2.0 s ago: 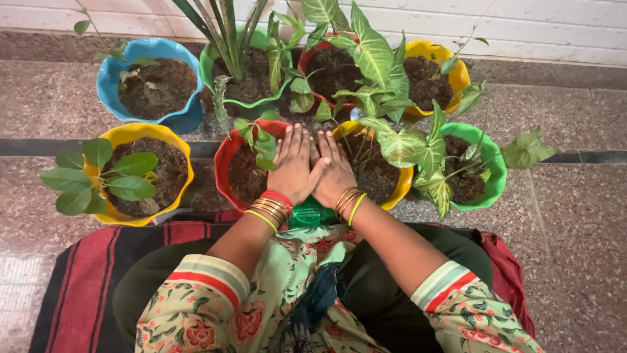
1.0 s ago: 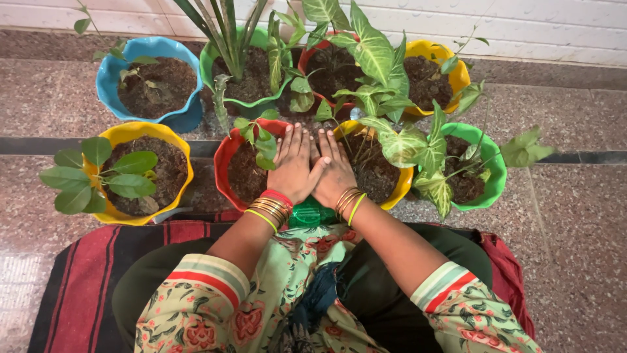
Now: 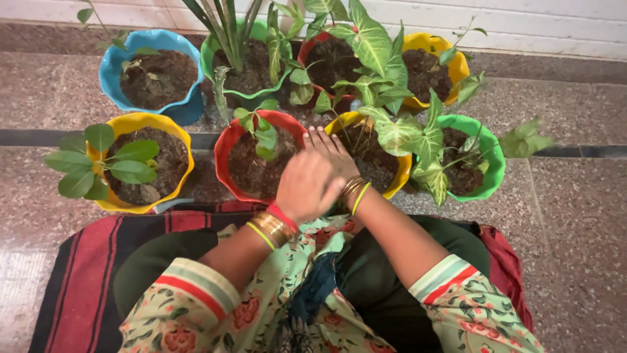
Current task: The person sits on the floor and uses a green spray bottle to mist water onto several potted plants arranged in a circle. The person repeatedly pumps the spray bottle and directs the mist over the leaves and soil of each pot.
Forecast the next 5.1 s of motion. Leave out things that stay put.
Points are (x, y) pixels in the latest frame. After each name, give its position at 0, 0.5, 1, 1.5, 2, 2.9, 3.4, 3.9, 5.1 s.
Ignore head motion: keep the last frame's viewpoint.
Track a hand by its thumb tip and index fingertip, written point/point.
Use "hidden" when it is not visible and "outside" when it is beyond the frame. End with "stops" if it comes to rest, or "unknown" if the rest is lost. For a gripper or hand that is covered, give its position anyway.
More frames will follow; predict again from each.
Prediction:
green spray bottle: (301, 206) (291, 206) (336, 208) (299, 161) (330, 139) (341, 188) (336, 146) (259, 77) (197, 141)
left hand: (339, 184)/(325, 175) (329, 227)/(323, 198) (322, 217)/(323, 199) (301, 183)/(302, 143) (353, 181)/(311, 126) (370, 219)/(355, 196) (362, 192)/(341, 161) (270, 148)/(205, 65) (281, 171)/(264, 165)
right hand: (303, 163)/(304, 127) (291, 164)/(303, 129) (316, 176)/(311, 141) (373, 103)/(391, 49) (318, 122)/(356, 53) (307, 163)/(297, 160) (316, 91)/(299, 73) (262, 2)/(257, 19) (136, 114)/(145, 143)

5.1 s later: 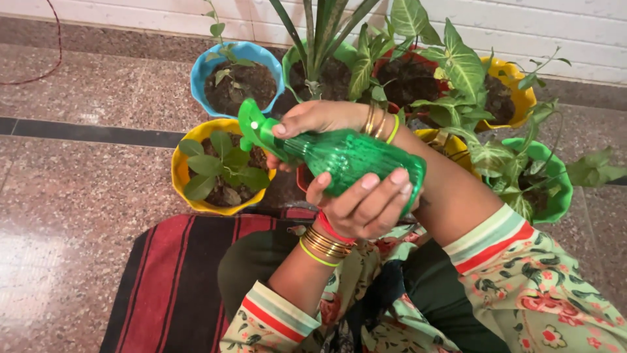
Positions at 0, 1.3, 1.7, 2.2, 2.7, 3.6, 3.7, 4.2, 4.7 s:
green spray bottle: (338, 159) (455, 142) (421, 171) (483, 207) (478, 196) (403, 227) (393, 242) (392, 244) (423, 259)
left hand: (414, 192)/(411, 187) (500, 215)/(509, 184) (451, 234)/(441, 214) (452, 309)/(450, 285) (427, 243)/(430, 227) (400, 295)/(390, 221) (387, 307)/(369, 236) (396, 299)/(375, 228) (419, 306)/(418, 235)
right hand: (275, 129)/(270, 155) (420, 79)/(369, 113) (380, 118)/(365, 136) (449, 158)/(449, 144) (460, 136)/(463, 133) (421, 187)/(395, 169) (416, 199)/(385, 174) (394, 198)/(379, 207) (434, 220)/(417, 227)

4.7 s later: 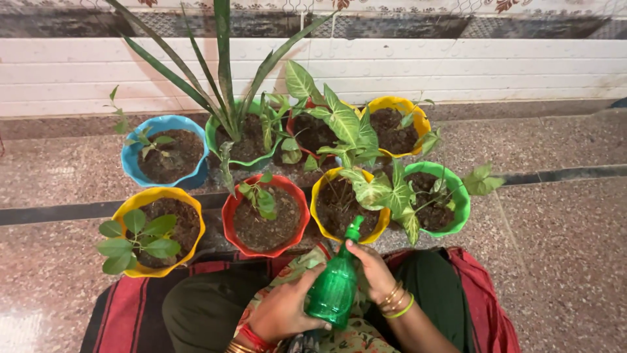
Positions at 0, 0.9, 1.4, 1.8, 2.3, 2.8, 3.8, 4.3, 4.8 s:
green spray bottle: (337, 280) (308, 241) (299, 235) (259, 160) (208, 176) (194, 241) (294, 282) (333, 283) (306, 187)
left hand: (328, 327)/(324, 261) (309, 290)/(287, 228) (299, 286)/(273, 224) (268, 200)/(236, 160) (224, 217)/(174, 180) (211, 291)/(167, 262) (302, 335)/(288, 284) (325, 327)/(323, 276) (298, 237)/(282, 195)
right hand: (349, 243)/(338, 250) (312, 201)/(301, 206) (302, 192)/(287, 197) (253, 118)/(244, 141) (189, 128)/(182, 148) (177, 199)/(170, 210) (295, 237)/(275, 252) (346, 238)/(332, 247) (310, 143)/(300, 155)

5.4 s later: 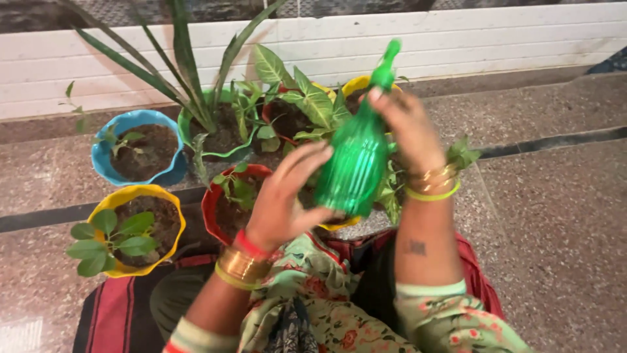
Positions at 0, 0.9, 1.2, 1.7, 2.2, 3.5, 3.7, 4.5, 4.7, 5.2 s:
green spray bottle: (360, 149) (420, 212) (408, 232) (300, 252) (307, 242) (222, 177) (195, 178) (165, 251) (169, 262) (261, 238)
left hand: (336, 212)/(327, 148) (407, 255)/(408, 207) (391, 277)/(391, 225) (293, 295)/(273, 245) (302, 290)/(279, 242) (221, 218)/(189, 200) (207, 235)/(163, 218) (181, 289)/(131, 267) (180, 298)/(134, 272) (247, 308)/(236, 263)
right hand: (378, 98)/(371, 100) (444, 178)/(421, 182) (433, 190)/(405, 191) (315, 201)/(301, 211) (316, 194)/(303, 205) (215, 133)/(216, 149) (177, 128)/(177, 138) (146, 206)/(139, 224) (143, 222)/(146, 240) (267, 188)/(254, 177)

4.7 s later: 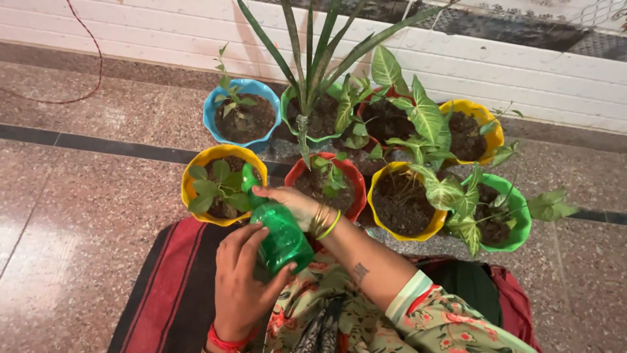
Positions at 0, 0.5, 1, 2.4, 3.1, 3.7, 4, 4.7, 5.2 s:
green spray bottle: (277, 227) (371, 232) (362, 252) (558, 277) (560, 195) (469, 171) (406, 163) (337, 168) (290, 152)
left hand: (291, 263)/(264, 228) (345, 292)/(353, 248) (362, 298)/(360, 248) (538, 311)/(546, 263) (538, 230)/(543, 189) (448, 217)/(449, 176) (397, 203)/(390, 166) (331, 214)/(311, 172) (291, 208)/(256, 164)
right hand: (257, 186)/(252, 202) (383, 187)/(367, 173) (360, 210)/(345, 220) (598, 247)/(558, 234) (600, 157)/(561, 153) (497, 120)/(469, 119) (423, 120)/(401, 126) (343, 125)/(330, 138) (288, 101)/(270, 107)

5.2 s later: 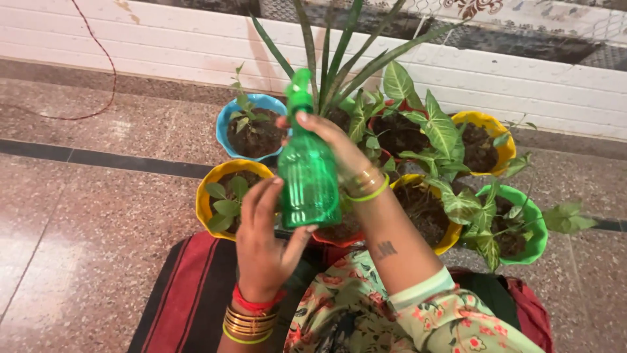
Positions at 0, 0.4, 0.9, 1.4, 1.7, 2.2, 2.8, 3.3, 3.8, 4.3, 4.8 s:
green spray bottle: (308, 167) (290, 185) (317, 240) (390, 257) (400, 266) (382, 269) (454, 305) (564, 297) (560, 262) (545, 191) (441, 155)
left hand: (310, 223)/(277, 179) (297, 231)/(263, 190) (362, 277)/(352, 241) (387, 328)/(392, 277) (411, 310)/(416, 262) (362, 310)/(378, 262) (400, 328)/(424, 284) (540, 339)/(546, 283) (516, 303)/(547, 264) (516, 233)/(524, 195) (427, 201)/(419, 165)
right hand: (305, 116)/(286, 123) (281, 138)/(268, 146) (293, 209)/(283, 218) (395, 210)/(371, 190) (396, 221)/(375, 228) (396, 233)/(386, 227) (481, 313)/(488, 257) (601, 264)/(562, 248) (592, 232)/(562, 212) (573, 149)/(544, 149) (459, 108)/(436, 112)

